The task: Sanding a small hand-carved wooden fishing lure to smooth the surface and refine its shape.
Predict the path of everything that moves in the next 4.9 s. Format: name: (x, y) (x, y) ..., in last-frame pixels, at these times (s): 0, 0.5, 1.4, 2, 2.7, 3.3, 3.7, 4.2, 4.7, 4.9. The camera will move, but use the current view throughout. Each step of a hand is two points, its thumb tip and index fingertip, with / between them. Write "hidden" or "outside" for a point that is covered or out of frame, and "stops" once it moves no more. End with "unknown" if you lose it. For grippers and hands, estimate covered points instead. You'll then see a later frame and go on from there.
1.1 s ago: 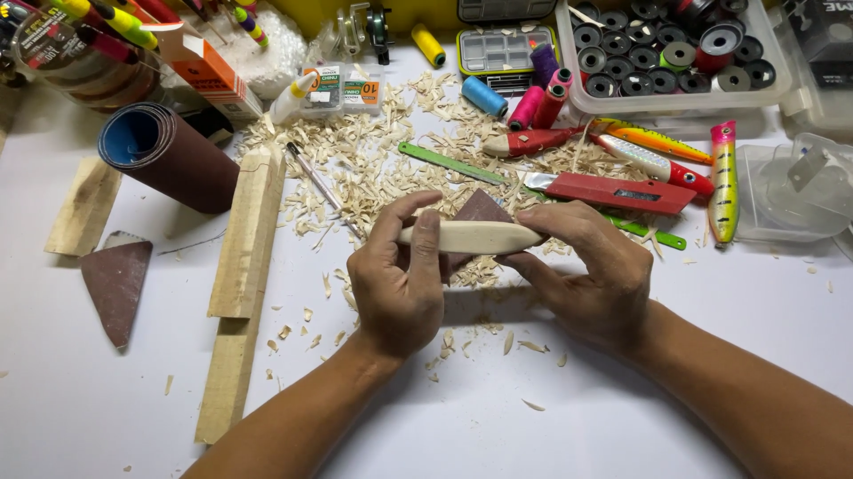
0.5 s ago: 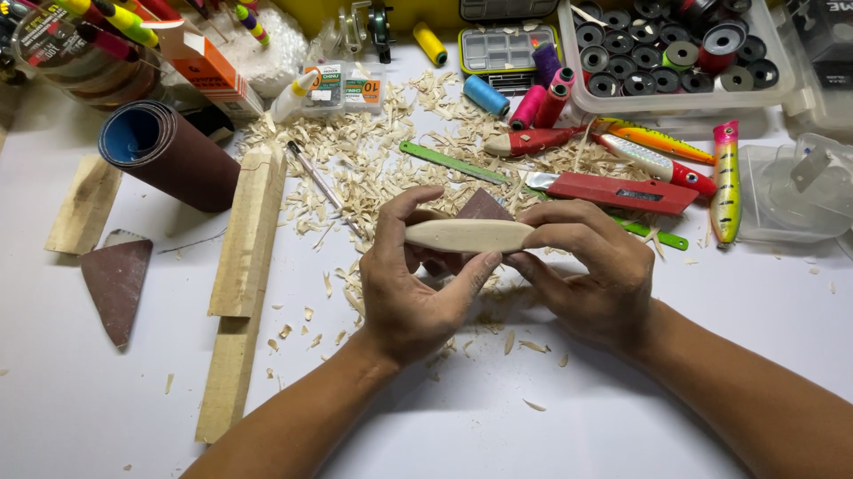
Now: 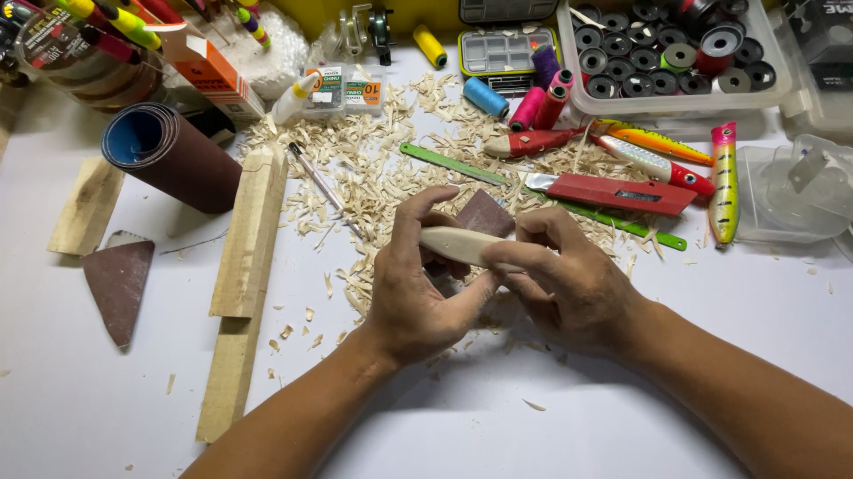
unpainted carved wooden lure: (473, 247) (474, 246) (492, 235) (497, 235) (488, 235) (483, 207) (472, 199) (516, 223) (534, 216) (533, 212)
left hand: (496, 268)/(455, 193) (500, 264)/(454, 194) (477, 243)/(455, 214) (475, 237)/(456, 220) (437, 210)/(448, 231) (404, 202)/(431, 207) (431, 207)/(421, 178) (491, 253)/(474, 229) (502, 255)/(490, 251) (507, 260)/(498, 244)
right hand: (510, 272)/(490, 254) (514, 263)/(503, 255) (545, 231)/(539, 204) (554, 224)/(543, 196) (506, 250)/(513, 215) (550, 202)/(542, 190) (547, 199)/(539, 185) (539, 220)/(543, 176) (517, 250)/(528, 176) (527, 236)/(520, 171)

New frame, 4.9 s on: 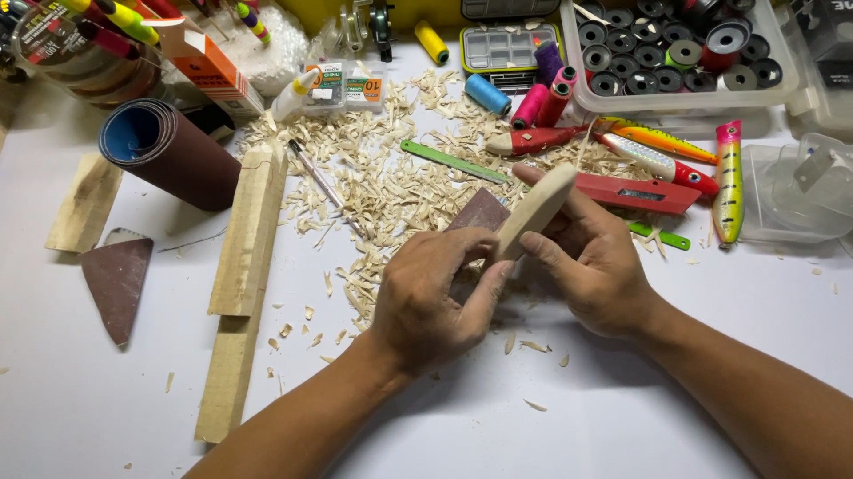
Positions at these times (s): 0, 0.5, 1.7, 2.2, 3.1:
unpainted carved wooden lure: (534, 213) (533, 200) (504, 230) (498, 228) (524, 202)
folded maroon sandpaper piece: (477, 222) (476, 232) (459, 228) (458, 229) (448, 223)
left hand: (507, 261)/(499, 245) (481, 250)/(457, 205) (482, 240)/(467, 195) (482, 238)/(463, 195) (476, 228)/(452, 195)
right hand: (528, 237)/(521, 171) (550, 198)/(525, 164) (517, 230)/(490, 198) (514, 232)/(501, 210) (522, 214)/(530, 198)

